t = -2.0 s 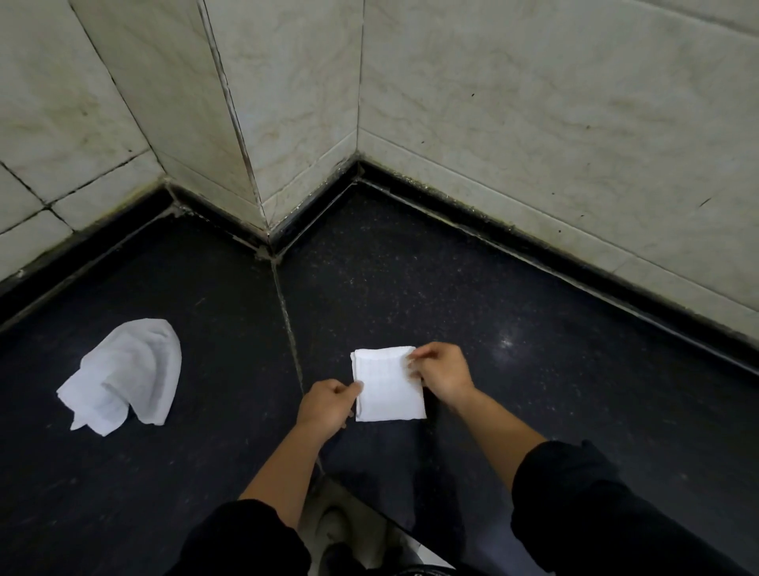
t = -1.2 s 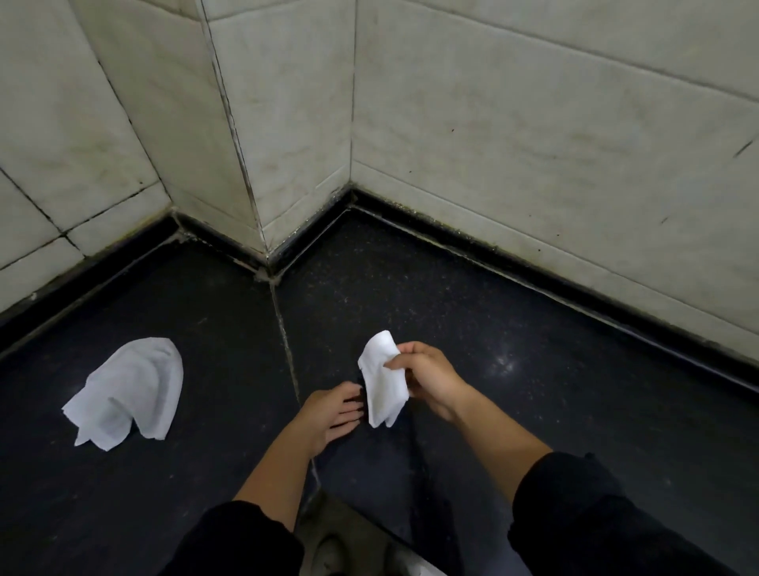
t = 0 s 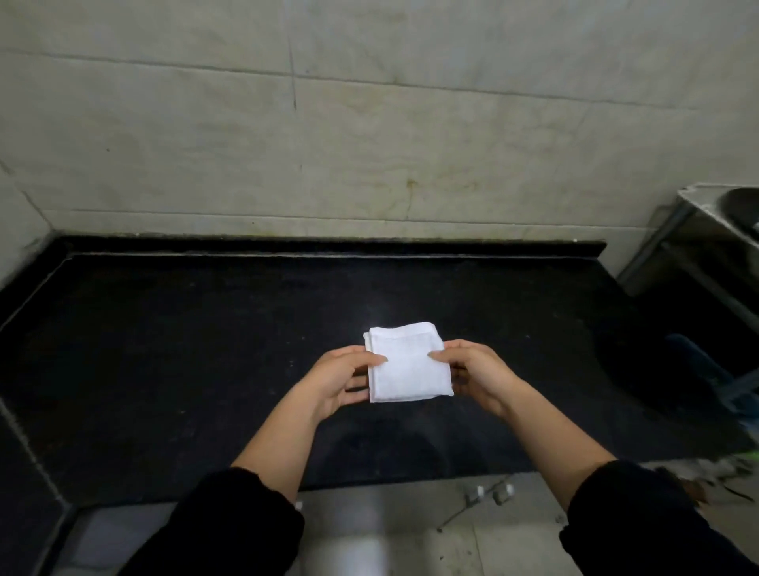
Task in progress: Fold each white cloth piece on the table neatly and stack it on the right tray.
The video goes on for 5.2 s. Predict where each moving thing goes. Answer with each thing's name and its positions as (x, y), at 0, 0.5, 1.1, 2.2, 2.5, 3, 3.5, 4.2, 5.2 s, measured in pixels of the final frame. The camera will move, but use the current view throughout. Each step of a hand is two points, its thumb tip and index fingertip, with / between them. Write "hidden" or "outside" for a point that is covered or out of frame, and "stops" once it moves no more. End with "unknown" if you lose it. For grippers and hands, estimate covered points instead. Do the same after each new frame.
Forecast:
white cloth: (408, 362) (588, 319) (744, 234) outside outside outside outside hidden hidden
left hand: (379, 362)/(379, 353) (560, 313)/(557, 308) (716, 227)/(712, 225) outside outside outside (665, 225)/(650, 216) (327, 401)/(303, 394) outside
right hand: (424, 358)/(424, 354) (610, 320)/(601, 317) outside outside outside outside (708, 216)/(697, 202) (375, 357)/(357, 328) outside

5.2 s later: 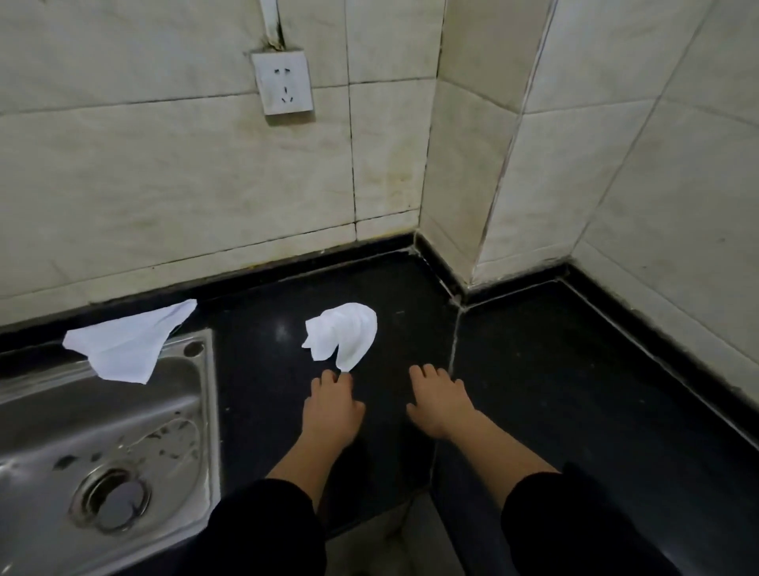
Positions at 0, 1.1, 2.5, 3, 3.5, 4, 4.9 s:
white cloth: (342, 333) (339, 326) (548, 372) (521, 460) (515, 448) stops
left hand: (357, 399)/(350, 381) (316, 359)/(321, 351) (476, 338)/(495, 342) (449, 443)/(461, 452) (451, 407)/(460, 396) (457, 397)/(457, 385) (452, 434)/(436, 408)
right hand: (411, 403)/(414, 370) (356, 352)/(359, 353) (650, 384)/(639, 388) (608, 521)/(597, 525) (587, 457)/(584, 456) (586, 449)/(584, 447) (560, 488)/(583, 496)

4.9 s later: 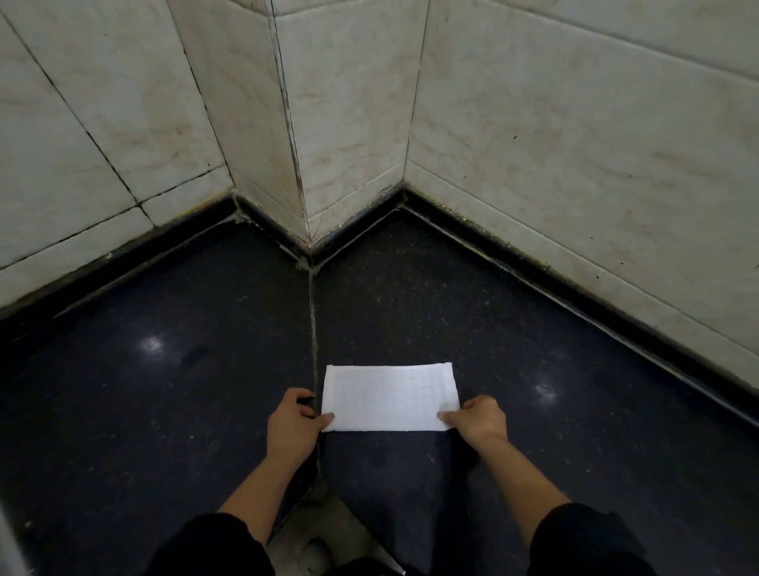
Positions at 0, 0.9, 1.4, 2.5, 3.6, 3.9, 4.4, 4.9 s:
white cloth: (390, 398) (359, 392) (353, 387) (353, 397) (477, 353) (590, 384) outside hidden
left hand: (333, 414)/(311, 393) (330, 406)/(319, 406) (325, 407)/(323, 412) (331, 414)/(318, 411) (449, 354)/(458, 342) (554, 365)/(558, 354) outside outside
right hand: (440, 416)/(459, 416) (372, 391)/(374, 384) (336, 402)/(336, 395) (367, 399)/(379, 400) (500, 351)/(488, 328) (643, 407)/(642, 389) outside unknown

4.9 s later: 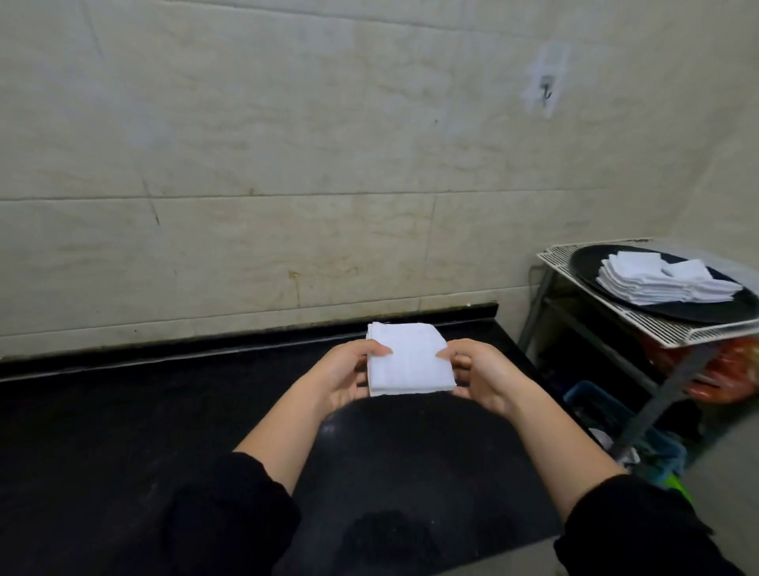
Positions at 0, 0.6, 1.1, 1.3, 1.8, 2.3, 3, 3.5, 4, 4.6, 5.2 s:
white cloth: (409, 359) (575, 300) (692, 252) (717, 241) (710, 265) (702, 271) hidden hidden hidden hidden hidden
left hand: (386, 357)/(387, 351) (554, 295)/(550, 294) (666, 250)/(667, 249) (693, 241)/(691, 240) (692, 265)/(678, 259) (682, 269)/(668, 253) (505, 323)/(492, 316) (260, 548)/(232, 536) outside unknown
right hand: (436, 358)/(432, 353) (598, 304)/(601, 300) (712, 260)/(720, 256) (735, 245)/(746, 242) (730, 269)/(731, 266) (719, 272)/(726, 267) (529, 312)/(516, 299) (307, 485)/(286, 462) outside unknown

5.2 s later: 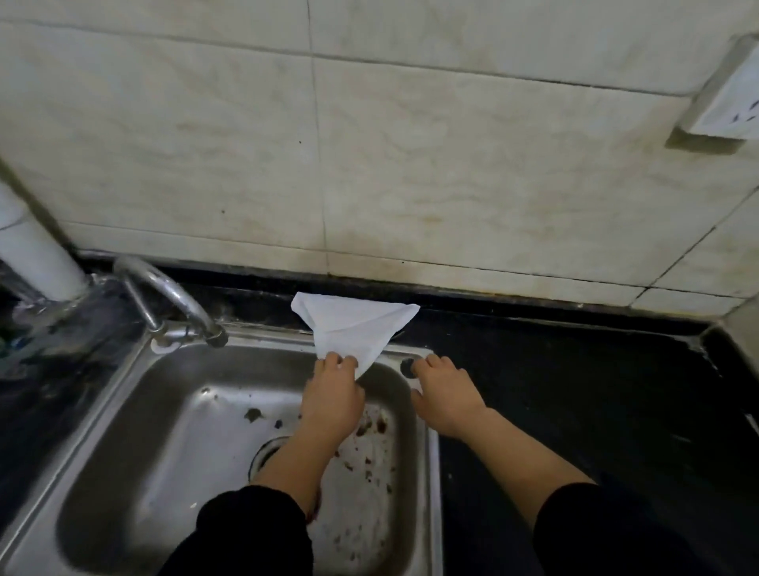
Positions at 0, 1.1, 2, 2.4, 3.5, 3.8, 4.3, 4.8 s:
white cloth: (353, 327) (363, 323) (698, 425) outside (698, 563) (684, 551) (695, 553) (693, 559)
left hand: (357, 383)/(354, 364) (342, 289)/(345, 294) (613, 350)/(623, 347) (708, 433)/(737, 431) (623, 498)/(616, 505) (608, 482)/(603, 488) (623, 506)/(589, 496) (617, 542)/(589, 527)
right hand: (413, 387)/(414, 367) (395, 307)/(398, 310) outside outside outside outside outside outside

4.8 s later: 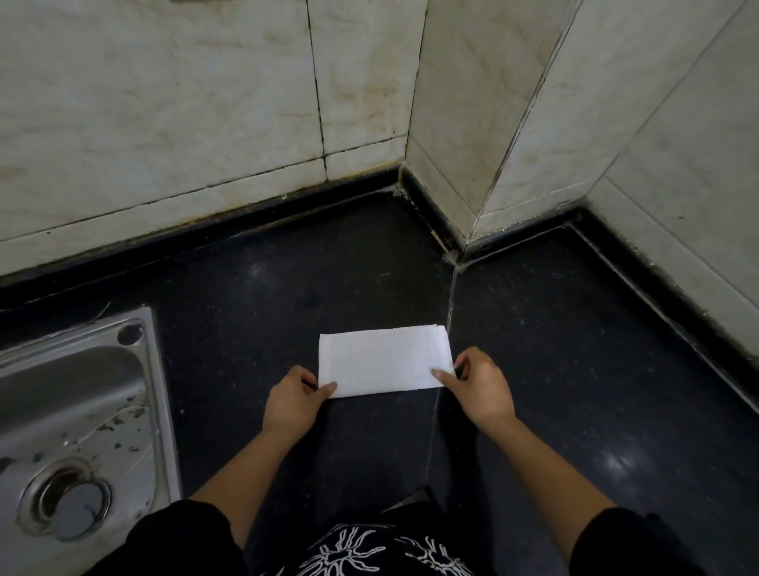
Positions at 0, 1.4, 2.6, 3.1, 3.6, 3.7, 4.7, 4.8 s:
white cloth: (385, 361) (347, 359) (349, 363) (344, 360) (394, 360) (419, 379) hidden hidden
left hand: (334, 381)/(314, 382) (324, 381)/(319, 384) (324, 377)/(316, 378) (325, 388)/(319, 377) (377, 367)/(390, 358) (398, 381)/(411, 368) outside unknown
right hand: (437, 367)/(459, 370) (355, 359)/(357, 356) (371, 363)/(383, 367) (353, 360)/(358, 343) (402, 360)/(403, 330) (436, 384)/(436, 352) unknown

